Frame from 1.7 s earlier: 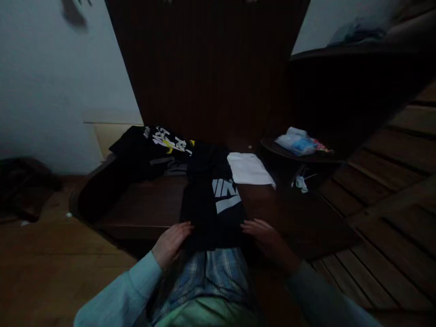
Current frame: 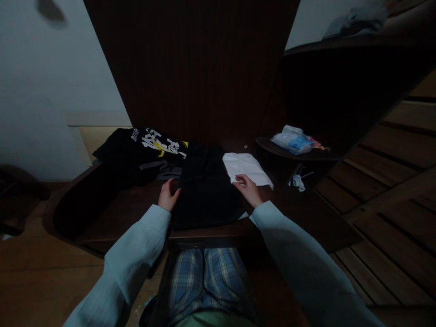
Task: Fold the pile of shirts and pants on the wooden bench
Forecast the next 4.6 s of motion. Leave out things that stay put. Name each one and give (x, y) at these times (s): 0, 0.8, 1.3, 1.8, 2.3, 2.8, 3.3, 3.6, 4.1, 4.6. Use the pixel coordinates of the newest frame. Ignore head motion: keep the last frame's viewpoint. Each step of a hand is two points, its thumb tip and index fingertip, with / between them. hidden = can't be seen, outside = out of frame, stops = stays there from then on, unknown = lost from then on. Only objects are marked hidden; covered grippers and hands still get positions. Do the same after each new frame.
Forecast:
left hand: (179, 189)/(175, 179) (181, 224)/(179, 210) (178, 231)/(179, 220) (186, 194)/(182, 181) (178, 196)/(189, 188) (186, 191)/(185, 179) (187, 185)/(186, 178) (191, 198)/(196, 189) (219, 212)/(222, 201) (221, 219)/(222, 201)
right hand: (234, 182)/(235, 179) (244, 216)/(245, 219) (248, 228)/(249, 223) (235, 195)/(236, 189) (236, 188)/(230, 191) (230, 189)/(228, 187) (227, 182)/(227, 180) (246, 191)/(243, 198) (242, 211)/(241, 207) (242, 221)/(238, 218)

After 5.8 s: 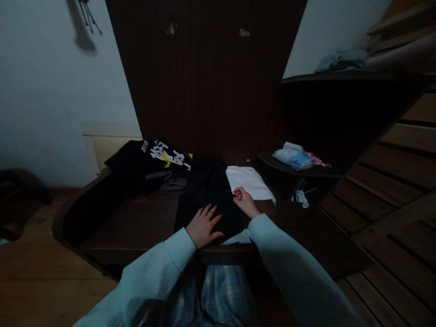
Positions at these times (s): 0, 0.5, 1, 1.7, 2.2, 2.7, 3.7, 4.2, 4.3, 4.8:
black T-shirt with gray Nike logo: (209, 203) (209, 206) (208, 206) (210, 220) (212, 237) (208, 215) stops
left hand: (225, 236)/(224, 217) (242, 276)/(239, 235) (195, 225)/(193, 208) (176, 275)/(192, 242) (179, 286)/(192, 271) (184, 195)/(185, 197) (182, 197)/(179, 188) (182, 198)/(182, 188) (182, 198)/(182, 188) (181, 219)/(186, 211)
right hand: (235, 198)/(233, 194) (235, 198)/(235, 195) (219, 213)/(216, 200) (245, 278)/(234, 236) (261, 278)/(246, 262) (232, 193)/(233, 192) (228, 195)/(230, 194) (225, 203)/(217, 194) (223, 202)/(217, 195) (237, 205)/(236, 200)

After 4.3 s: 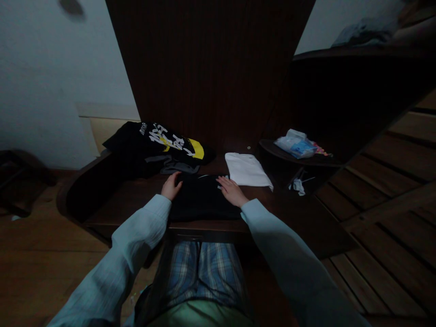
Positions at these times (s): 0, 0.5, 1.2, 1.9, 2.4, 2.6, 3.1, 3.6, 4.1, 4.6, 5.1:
black T-shirt with gray Nike logo: (206, 198) (206, 198) (207, 197) (195, 195) stops
left hand: (181, 183)/(181, 173) (180, 201)/(185, 194) (183, 201)/(187, 200) (167, 183)/(174, 180) (173, 189)/(167, 176) (172, 184)/(171, 178) (159, 210)/(159, 208) (161, 212)/(163, 213) (166, 230)/(166, 216) (167, 228)/(167, 216) (166, 226)/(168, 214)
right hand: (222, 188)/(215, 181) (235, 191)/(234, 186) (225, 185)/(222, 186) (192, 168)/(191, 168) (223, 183)/(224, 181) (223, 184)/(225, 182) (228, 205)/(228, 208) (225, 211)/(227, 213) (228, 205)/(231, 206) stops

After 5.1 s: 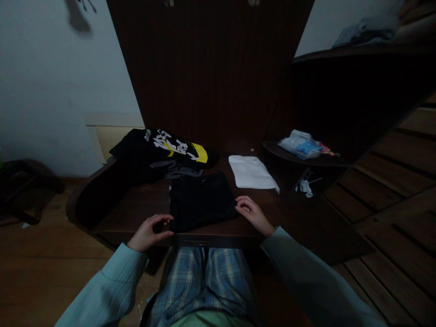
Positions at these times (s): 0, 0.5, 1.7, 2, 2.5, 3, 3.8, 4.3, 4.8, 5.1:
left hand: (172, 232)/(173, 220) (173, 232)/(175, 218) (173, 223)/(171, 217) (173, 217)/(173, 210) (185, 183)/(182, 184) (182, 193)/(176, 182) (176, 217)/(180, 216) (173, 199)/(171, 190) (183, 184)/(178, 182) (181, 179)/(177, 180)
right hand: (236, 207)/(239, 210) (235, 210)/(239, 213) (233, 216)/(239, 214) (237, 216)/(238, 209) (225, 186)/(223, 184) (223, 189)/(221, 181) (222, 192)/(220, 193) (225, 184)/(227, 175) (221, 181)/(220, 171) (223, 179)/(224, 169)

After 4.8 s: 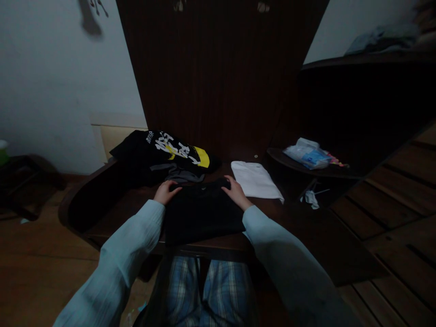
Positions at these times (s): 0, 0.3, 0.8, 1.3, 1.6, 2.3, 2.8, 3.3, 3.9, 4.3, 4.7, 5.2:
left hand: (183, 188)/(178, 187) (181, 184)/(177, 184) (183, 188)/(179, 184) (183, 189)/(179, 186) (182, 189)/(177, 189) (178, 186)/(178, 184) (186, 192)/(186, 189) (190, 202)/(188, 200) (185, 200)/(186, 194) (201, 226)/(206, 215) (201, 226)/(201, 213) (184, 228)/(174, 211)
right hand: (223, 188)/(222, 177) (225, 186)/(226, 175) (226, 189)/(221, 186) (228, 189)/(223, 186) (229, 191)/(223, 187) (226, 186)/(224, 175) (214, 200)/(214, 198) (214, 200)/(218, 199) (221, 195)/(219, 190) (204, 229)/(198, 217) (205, 230)/(203, 215) (221, 222)/(223, 208)

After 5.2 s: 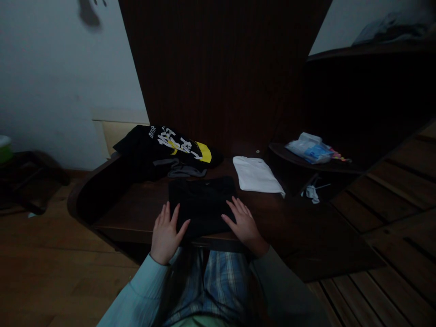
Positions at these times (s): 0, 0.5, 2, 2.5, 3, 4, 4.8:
black T-shirt with gray Nike logo: (205, 205) (206, 208) (263, 165) (260, 172) (259, 173) stops
left hand: (187, 221)/(178, 205) (182, 218)/(181, 206) (244, 178)/(245, 163) (246, 178)/(244, 171) (245, 179)/(243, 173) (184, 163)/(179, 153) (186, 163)/(189, 152)
right hand: (223, 215)/(225, 202) (235, 204)/(238, 192) (285, 170)/(281, 157) (279, 178)/(276, 169) (277, 176)/(281, 175) (250, 178)/(251, 174) (250, 178)/(251, 174)

